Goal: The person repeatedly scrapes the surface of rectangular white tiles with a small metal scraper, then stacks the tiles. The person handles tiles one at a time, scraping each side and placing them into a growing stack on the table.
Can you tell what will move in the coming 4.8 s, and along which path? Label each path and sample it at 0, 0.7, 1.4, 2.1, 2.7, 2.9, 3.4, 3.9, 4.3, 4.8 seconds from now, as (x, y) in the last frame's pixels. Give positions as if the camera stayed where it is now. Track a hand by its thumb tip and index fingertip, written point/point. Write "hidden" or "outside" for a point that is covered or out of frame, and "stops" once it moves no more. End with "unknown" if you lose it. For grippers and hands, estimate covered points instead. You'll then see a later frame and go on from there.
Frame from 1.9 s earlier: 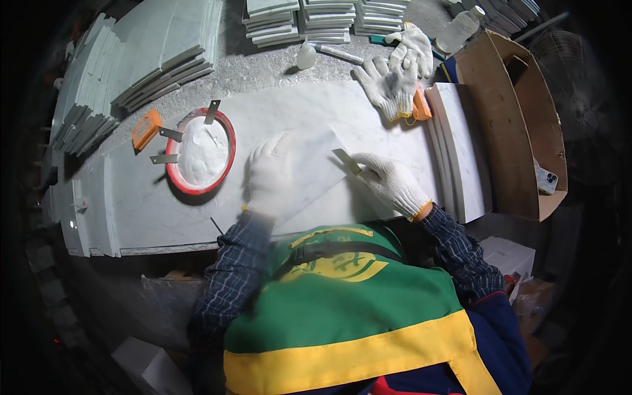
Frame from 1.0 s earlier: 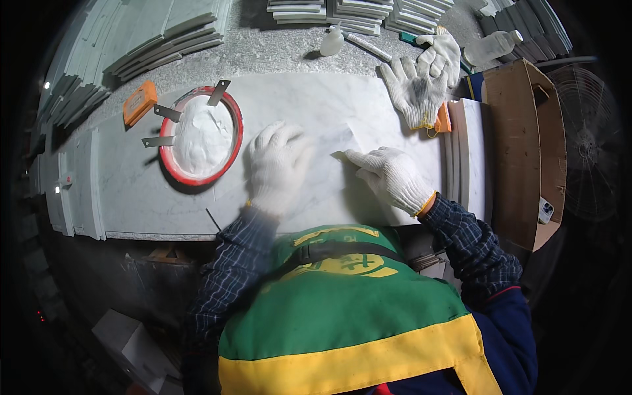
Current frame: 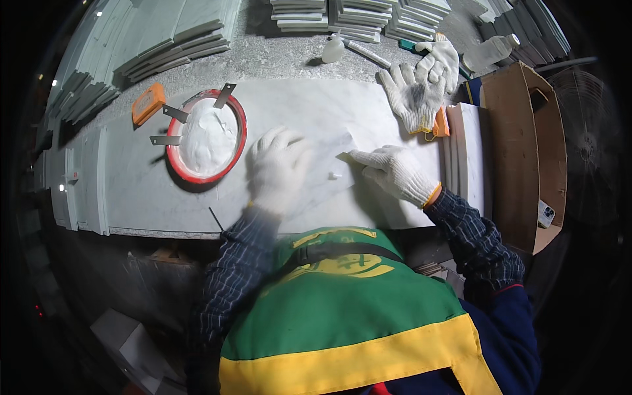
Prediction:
small metal scraper blade: (349, 158) (343, 165) (329, 173) (322, 170) (427, 180) (353, 203) (284, 189) (284, 190) (280, 188) (280, 183)
left hand: (307, 154)/(308, 143) (309, 154)/(309, 143) (308, 151)/(308, 142) (306, 145)/(308, 134) (379, 252)/(390, 231) (354, 225)/(360, 216) (283, 183)/(281, 198) (280, 185)/(283, 185) (278, 181)/(282, 182) (277, 179)/(281, 180)
right hand: (363, 167)/(352, 155) (350, 194)/(352, 188) (339, 192)/(339, 180) (334, 195)/(327, 172) (424, 198)/(432, 175) (354, 229)/(360, 194) (350, 188)/(339, 166) (354, 200)/(337, 175) (342, 210)/(328, 187) (420, 90)/(440, 81)

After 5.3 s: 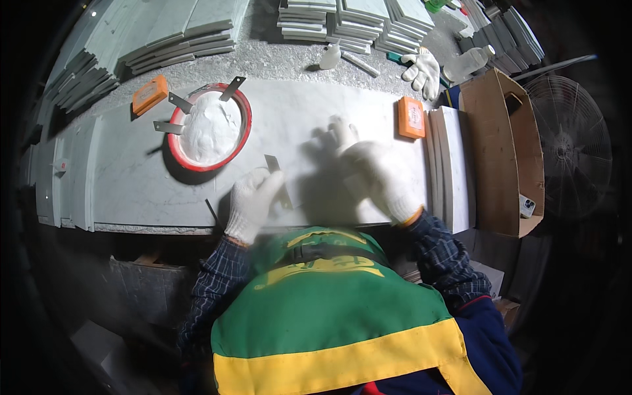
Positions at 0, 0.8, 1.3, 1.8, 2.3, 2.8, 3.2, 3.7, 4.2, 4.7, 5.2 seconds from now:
white marble tile: (294, 184) (294, 184) (294, 184) (294, 184) (294, 184) (294, 184) (294, 184) (294, 184) (281, 186) (281, 189) (249, 219)
small metal scraper blade: (278, 182) (281, 181) (279, 181) (279, 178) (277, 179) (273, 178) (300, 202) (381, 149) (368, 149) (381, 141) (256, 112)
loose white knit glove with yellow cuff: (351, 153) (365, 149) (339, 137) (319, 157) (367, 149) (439, 122) stops
left hand: (276, 177)/(278, 185) (283, 174)/(282, 188) (280, 173)/(282, 186) (280, 174)/(282, 185) (275, 174)/(277, 181) (268, 171)/(275, 177) (275, 206)/(278, 208) (201, 235)/(190, 217) (215, 228)/(212, 211) (226, 219)/(242, 203) (183, 261)/(201, 235)
right hand: (350, 162)/(346, 153) (371, 135)/(366, 135) (323, 161)/(313, 140) (312, 171)/(297, 156) (383, 151)/(374, 142) (400, 152)/(404, 129) (314, 218)/(310, 213) (381, 164)/(374, 165) (371, 165)/(367, 162) (381, 154)/(372, 154) (268, 111)/(259, 113)

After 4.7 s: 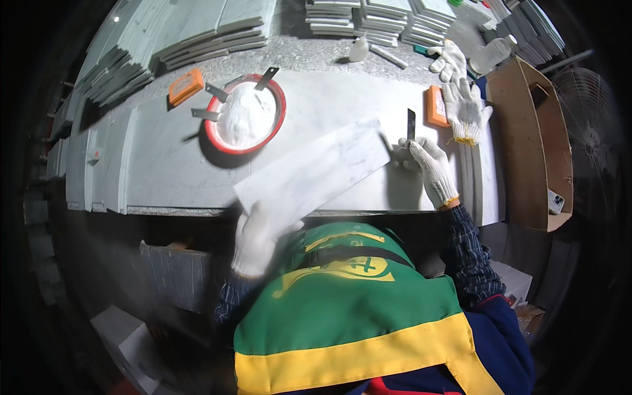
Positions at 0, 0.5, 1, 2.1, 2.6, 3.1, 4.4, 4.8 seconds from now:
white marble tile: (314, 172) (280, 199) (305, 185) (384, 127) (367, 95) (356, 98) (364, 105) (362, 109)
small metal scraper blade: (411, 129) (290, 99) (274, 111) hidden hidden hidden hidden hidden
left hand: (259, 200)/(275, 187) (213, 240)/(233, 216) (235, 223)/(259, 199) (273, 123)/(301, 106) (343, 92)/(359, 84) (341, 94)/(351, 90) (314, 62)/(341, 63) (308, 70)/(337, 76)
right hand: (412, 143)/(403, 144) (301, 99)/(293, 100) (355, 87)/(360, 61) (463, 141)/(455, 118) (413, 145)/(450, 114) (440, 129)/(438, 116) (431, 157)/(400, 155) (396, 178)/(397, 165)

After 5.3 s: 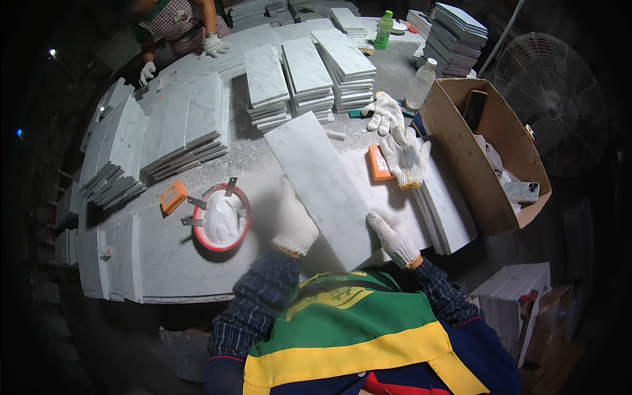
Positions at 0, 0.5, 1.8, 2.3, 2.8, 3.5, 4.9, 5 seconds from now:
white marble tile: (322, 188) (333, 193) (438, 196) (436, 187) (434, 184) (440, 192) stops
loose white knit glove with yellow cuff: (406, 157) (406, 157) (374, 162) (341, 180) (341, 180) (342, 183) (340, 176) (340, 176)
left hand: (282, 176)/(311, 167) (294, 183)/(322, 173) (353, 202)/(340, 174) (316, 235)/(311, 208) (318, 235)/(314, 209) (315, 234)/(315, 211) (319, 233)/(319, 216) (320, 232)/(320, 217)
right hand: (366, 219)/(366, 213) (349, 234)/(366, 195) (436, 253)/(457, 219) (444, 212)/(451, 194) (433, 233)/(461, 207) (473, 241)/(468, 249) (471, 241)/(475, 245) (472, 242)/(479, 251)

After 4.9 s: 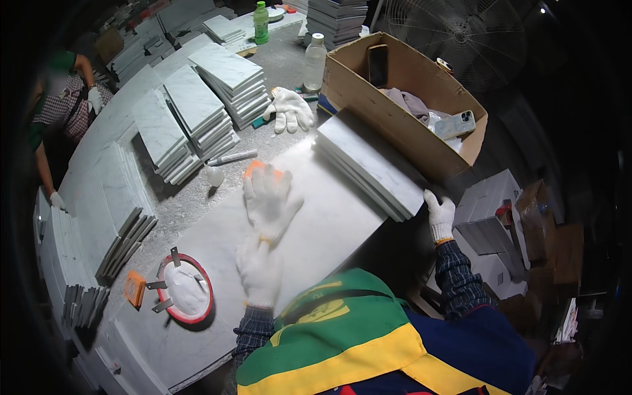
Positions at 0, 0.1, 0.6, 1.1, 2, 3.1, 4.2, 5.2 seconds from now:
white marble tile: (225, 65) (225, 65) (225, 65) (225, 65) (218, 63) (271, 132) (240, 219) (246, 325)
left hand: (276, 256)/(268, 240) (277, 255)/(269, 241) (280, 255)/(270, 239) (280, 253)/(273, 238) (280, 255)/(277, 242) (317, 227)/(313, 198) (204, 227)/(229, 207) (241, 339)/(242, 317)
right hand: (425, 192)/(430, 193) (426, 192)/(437, 196) (338, 154)/(335, 130) (324, 134)/(325, 129) (230, 90)/(242, 56) (325, 196)/(324, 131) (282, 222)/(275, 201) (265, 274)/(262, 268)

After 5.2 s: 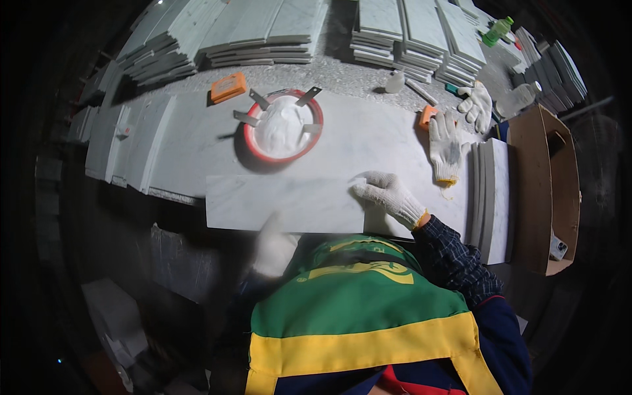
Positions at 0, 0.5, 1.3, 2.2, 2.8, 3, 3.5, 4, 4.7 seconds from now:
white marble tile: (301, 204) (256, 197) (269, 196) (281, 197) (295, 193) stops
small metal scraper blade: (311, 128) (311, 128) (318, 124) (322, 130) (355, 188) (357, 187) (361, 183) stops
left hand: (279, 211)/(296, 196) (265, 209)/(289, 192) (284, 207)/(304, 196) (293, 210)/(303, 236) (268, 224)/(255, 184) (276, 225)/(267, 189) (285, 221)/(274, 191) stops
right hand: (356, 186)/(354, 180) (328, 127)/(335, 119) (343, 128)/(338, 123) (342, 134)/(340, 131) (376, 193)/(373, 188) (376, 191)/(372, 187) (379, 189)/(374, 184) (375, 199)/(372, 185) (376, 202)/(373, 188)

